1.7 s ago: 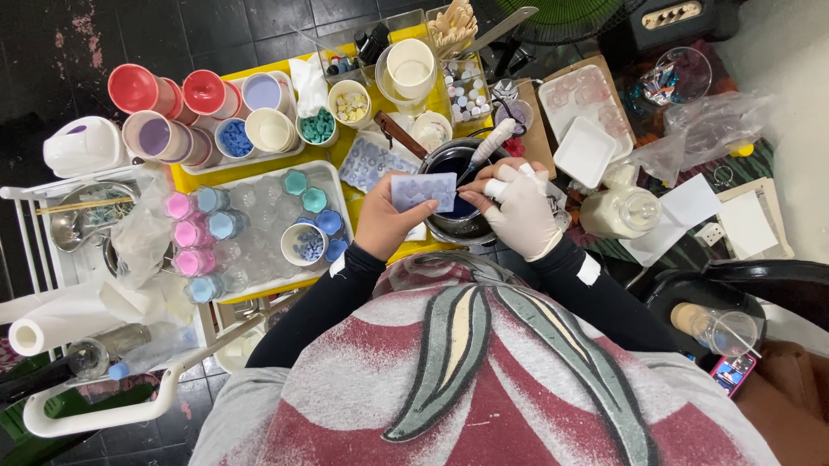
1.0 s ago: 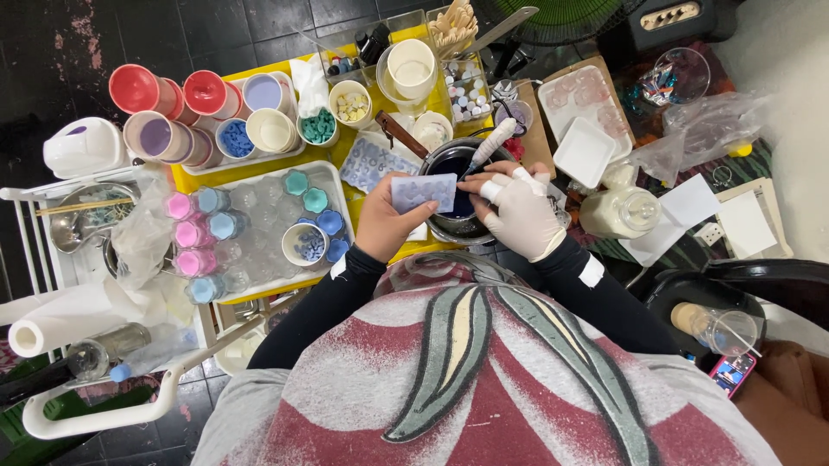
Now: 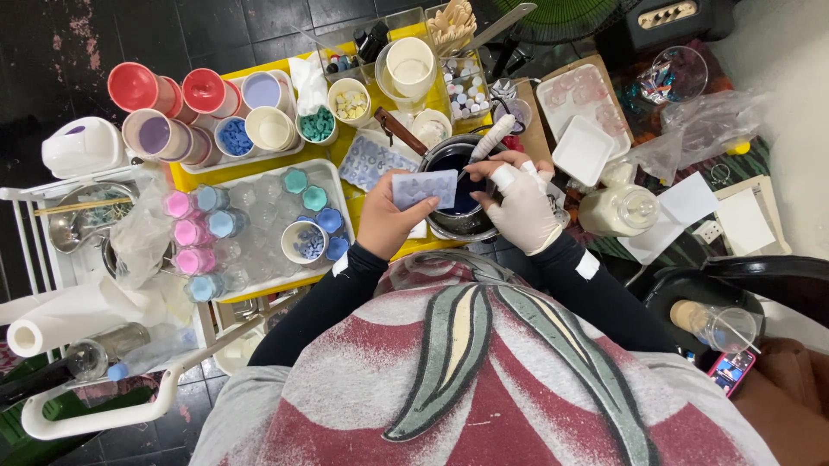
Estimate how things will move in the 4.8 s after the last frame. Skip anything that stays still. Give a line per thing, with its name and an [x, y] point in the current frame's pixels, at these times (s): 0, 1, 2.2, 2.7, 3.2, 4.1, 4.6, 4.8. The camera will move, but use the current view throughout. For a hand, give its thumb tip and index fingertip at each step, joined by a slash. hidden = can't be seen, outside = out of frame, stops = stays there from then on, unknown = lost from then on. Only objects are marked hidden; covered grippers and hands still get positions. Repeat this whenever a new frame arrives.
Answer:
right hand: [474, 195]/[470, 169] [493, 179]/[494, 167] [476, 190]/[476, 183] [466, 202]/[469, 193] [478, 192]/[473, 184] [485, 191]/[473, 177] [499, 233]/[499, 176] [497, 232]/[501, 177]

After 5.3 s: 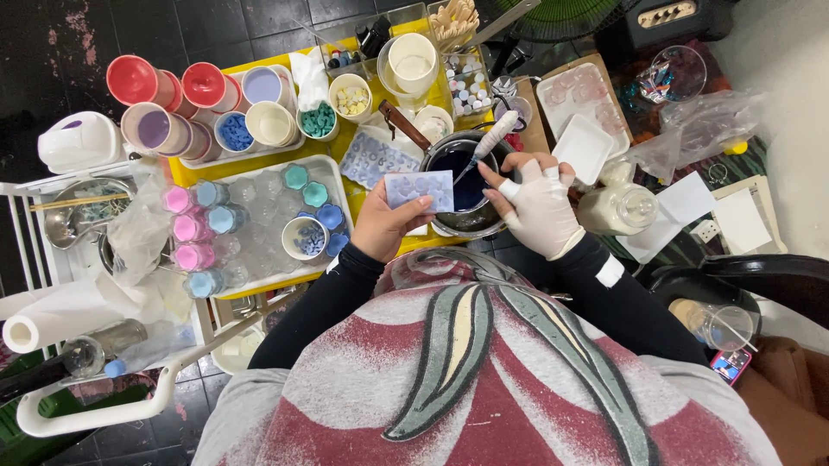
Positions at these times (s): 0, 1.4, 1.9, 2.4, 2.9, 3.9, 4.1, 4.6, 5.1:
small pale blue silicone mold: [420, 192] [435, 199] [438, 205] [440, 206] [437, 203] [388, 219] stops
tiny blue wax piece: hidden hidden hidden hidden [478, 182] [484, 186] [482, 188] [477, 187] [460, 194]
left hand: [424, 199]/[418, 182] [439, 208]/[428, 190] [444, 216]/[434, 197] [446, 218]/[434, 197] [442, 213]/[431, 193] [393, 215]/[384, 209] [396, 215]/[382, 207] [388, 209]/[366, 188] [455, 197]/[450, 195]
right hand: [488, 202]/[483, 170] [463, 210]/[466, 177] [461, 210]/[464, 183] [466, 205]/[465, 186] [484, 186]/[481, 180] [491, 183]/[495, 183] [489, 187]/[492, 186] [484, 186]/[491, 186] [463, 199]/[472, 191]

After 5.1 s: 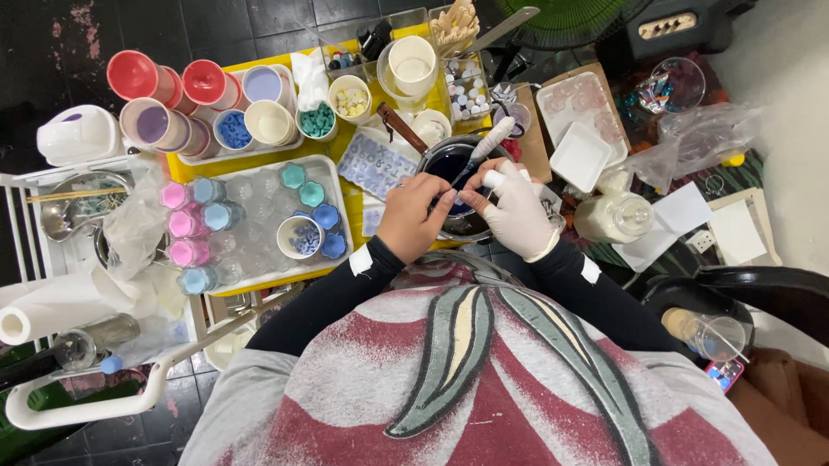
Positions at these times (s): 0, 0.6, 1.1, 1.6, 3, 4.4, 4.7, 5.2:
right hand: [461, 198]/[470, 190] [463, 187]/[474, 184] [463, 186]/[472, 182] [462, 191]/[474, 185] [468, 198]/[469, 181] [479, 195]/[476, 187] [473, 197]/[474, 187] [470, 200]/[474, 187]

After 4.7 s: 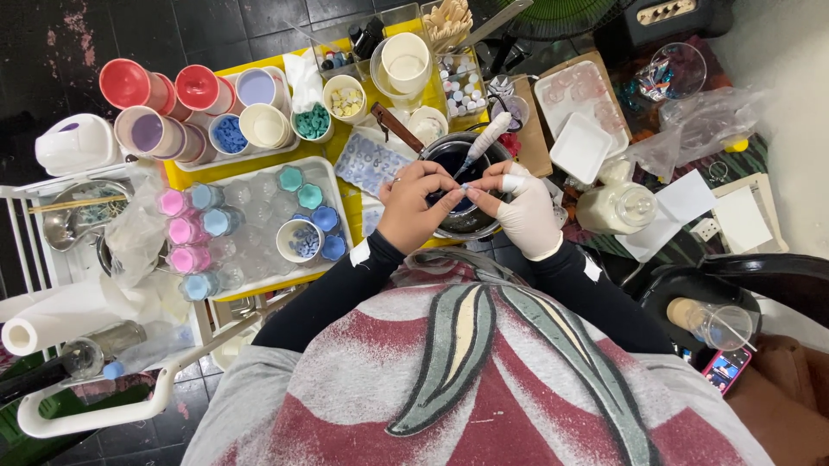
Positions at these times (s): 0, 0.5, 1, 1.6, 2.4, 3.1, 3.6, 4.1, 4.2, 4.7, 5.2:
tiny blue wax piece: [465, 189] [463, 191] [462, 191] [462, 188] [459, 212] [469, 193] [467, 198] [472, 198] [474, 197] [474, 197] [467, 197]
left hand: [460, 196]/[455, 194] [459, 200]/[453, 198] [459, 201]/[453, 198] [457, 199]/[452, 197] [453, 215]/[445, 211] [461, 198]/[467, 195] [460, 199]/[463, 198] [463, 198]/[465, 200] [462, 193]/[464, 192] [464, 204]/[455, 195] [462, 204]/[457, 199]

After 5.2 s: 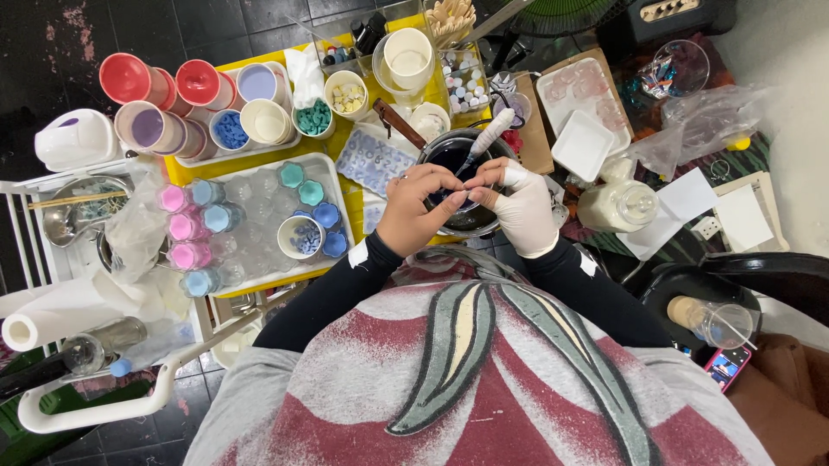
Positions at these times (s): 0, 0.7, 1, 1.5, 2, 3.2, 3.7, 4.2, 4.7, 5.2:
tiny blue wax piece: [468, 193] [468, 197] [466, 196] [457, 192] [464, 193] [464, 209] [470, 203] [468, 207] [465, 212] [465, 212]
left hand: [463, 200]/[458, 195] [457, 200]/[452, 200] [457, 200]/[451, 199] [448, 196]/[442, 198] [449, 198]/[450, 202] [459, 217]/[457, 217] [463, 215]/[463, 216] [462, 217]/[463, 219] [459, 220]/[460, 226] [460, 219]/[460, 225]
right hand: [470, 196]/[471, 188] [465, 208]/[471, 196] [467, 209]/[473, 197] [472, 194]/[468, 184] [464, 202]/[471, 181] [463, 212]/[468, 203] [474, 195]/[474, 193] [471, 202]/[475, 199] [463, 216]/[467, 207] [461, 217]/[466, 207]

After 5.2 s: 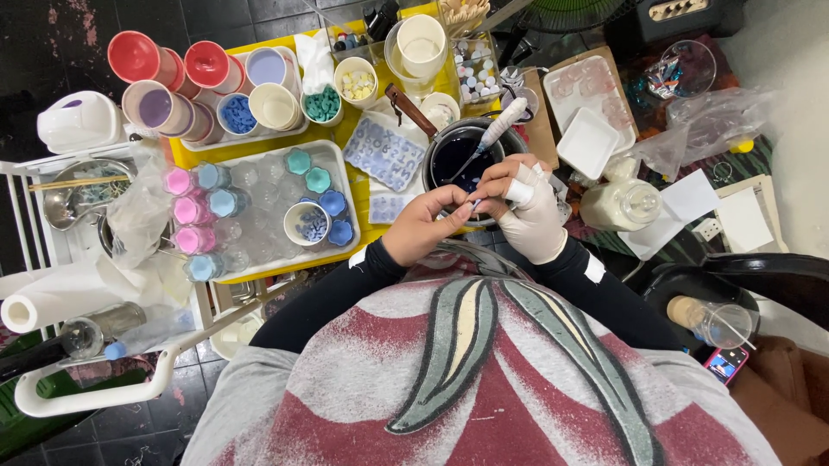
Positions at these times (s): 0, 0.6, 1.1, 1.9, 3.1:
left hand: [469, 211]/[469, 218] [468, 211]/[471, 216] [365, 220]/[362, 217] [355, 213]/[349, 215] [393, 226]/[391, 206]
right hand: [471, 208]/[476, 199] [475, 202]/[475, 196] [484, 181]/[486, 175] [470, 194]/[478, 190] [491, 199]/[500, 196]

